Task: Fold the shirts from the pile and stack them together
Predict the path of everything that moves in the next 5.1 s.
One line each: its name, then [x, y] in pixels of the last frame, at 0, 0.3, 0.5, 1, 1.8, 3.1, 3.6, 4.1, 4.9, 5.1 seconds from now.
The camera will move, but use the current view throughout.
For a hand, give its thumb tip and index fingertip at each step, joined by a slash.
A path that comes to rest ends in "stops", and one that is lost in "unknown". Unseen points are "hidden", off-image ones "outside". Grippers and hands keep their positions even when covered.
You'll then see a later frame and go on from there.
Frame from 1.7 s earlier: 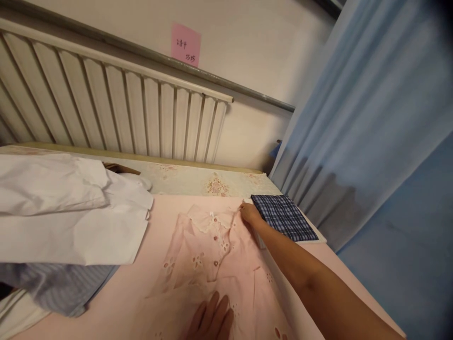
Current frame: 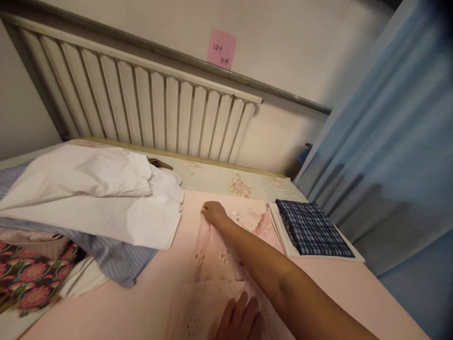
pink buttoned blouse: [223, 281] [222, 281] [228, 277] [232, 275] [233, 277] [235, 276] [235, 276] [233, 279] stops
left hand: [259, 335]/[259, 314] [258, 332]/[260, 313] [262, 336]/[259, 314] outside/[259, 313] outside/[259, 314] [259, 327]/[257, 314] unknown
right hand: [203, 211]/[203, 212] [200, 210]/[199, 210] [218, 209]/[215, 204] [264, 211]/[267, 216] [262, 211]/[264, 211] [255, 204]/[255, 203] [256, 204]/[257, 203] [237, 204]/[238, 202] [233, 212]/[229, 209] [247, 220]/[240, 213]

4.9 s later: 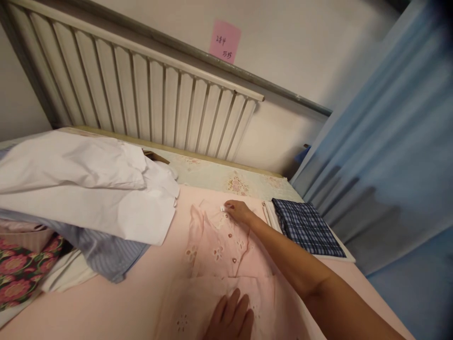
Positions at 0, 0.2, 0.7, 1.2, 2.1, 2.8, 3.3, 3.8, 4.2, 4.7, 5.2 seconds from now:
pink buttoned blouse: [226, 278] [226, 277] [237, 286] [246, 308] [240, 303] [243, 308] [241, 307] [243, 309] [240, 306] [239, 304] [238, 299]
left hand: [254, 333]/[250, 312] outside/[254, 314] outside/[259, 312] [223, 339]/[224, 302] outside/[216, 302] [216, 338]/[215, 300] [216, 339]/[215, 300] [216, 338]/[215, 301] [216, 338]/[215, 301] [224, 332]/[220, 297] [250, 339]/[248, 303]
right hand: [229, 209]/[224, 206] [242, 218]/[236, 211] [269, 339]/[258, 307] outside/[293, 311] [290, 287]/[289, 292] [313, 326]/[316, 339] outside [316, 336]/outside [299, 314]/[303, 322] [304, 312]/[305, 318] [306, 313]/[307, 321]

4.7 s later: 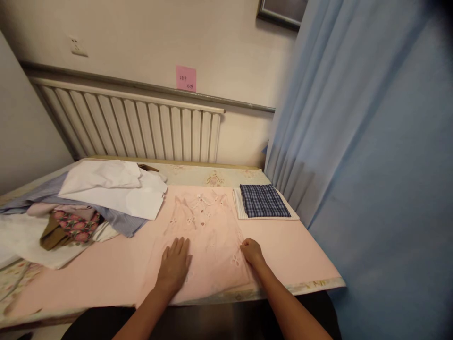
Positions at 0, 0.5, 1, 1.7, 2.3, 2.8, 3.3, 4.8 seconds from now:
left hand: [188, 254]/[188, 241] [205, 258]/[206, 243] [205, 259]/[206, 243] [203, 260]/[204, 245] [173, 300]/[185, 276] [148, 301]/[167, 280] [145, 302]/[164, 276] [146, 302]/[165, 276]
right hand: [244, 247]/[243, 249] [246, 247]/[245, 250] [222, 255]/[218, 243] [224, 263]/[223, 247] [243, 287]/[235, 270] [250, 280]/[237, 267] stops

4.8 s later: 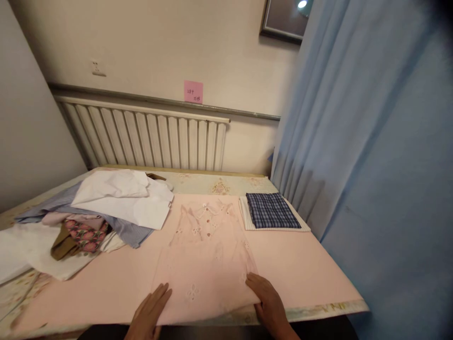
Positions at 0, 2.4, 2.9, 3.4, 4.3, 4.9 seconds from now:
pink buttoned blouse: [207, 262] [212, 275] [206, 258] [212, 255] stops
left hand: [151, 319]/[170, 291] [149, 295]/[151, 288] [177, 228]/[174, 231] [203, 253]/[204, 242] [196, 261]/[196, 245] [182, 290]/[185, 267]
right hand: [259, 298]/[246, 282] [273, 263]/[269, 263] unknown

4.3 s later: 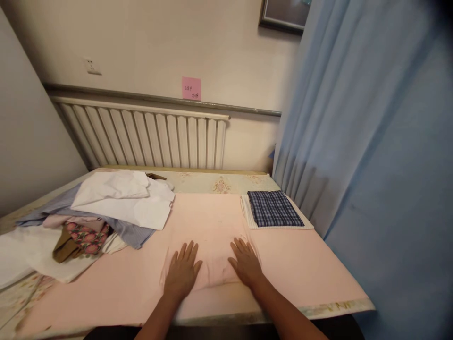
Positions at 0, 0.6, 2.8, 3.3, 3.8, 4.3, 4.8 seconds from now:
pink buttoned blouse: [214, 255] [212, 256] [179, 271] [180, 268] [206, 260] [211, 258] [211, 259]
left hand: [199, 261]/[198, 245] [185, 290]/[187, 267] [141, 280]/[144, 283] [146, 276]/[141, 275] [177, 243]/[172, 234] [186, 293]/[190, 276] [184, 296]/[190, 293]
right hand: [231, 258]/[231, 244] [248, 280]/[243, 259] [226, 237]/[226, 240] [219, 235]/[221, 237] unknown

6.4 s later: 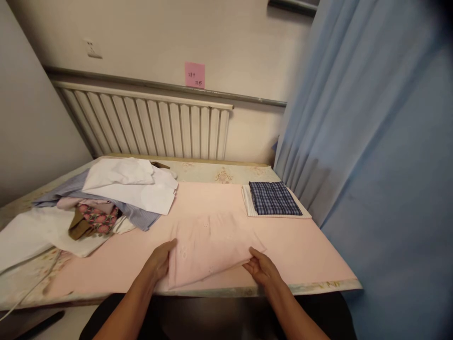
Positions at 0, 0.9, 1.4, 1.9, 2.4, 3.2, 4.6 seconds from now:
pink buttoned blouse: [211, 248] [212, 248] [216, 244] [220, 237] [261, 185] [274, 194] [274, 196]
left hand: [180, 241]/[181, 244] [190, 234]/[190, 226] [194, 230]/[194, 221] [199, 224]/[198, 214] [239, 177]/[237, 171] [250, 189]/[247, 188] [216, 242]/[218, 229]
right hand: [248, 249]/[248, 249] [246, 240]/[246, 231] [251, 239]/[250, 230] [257, 232]/[255, 222] [287, 191]/[288, 185] [305, 205]/[307, 203] unknown

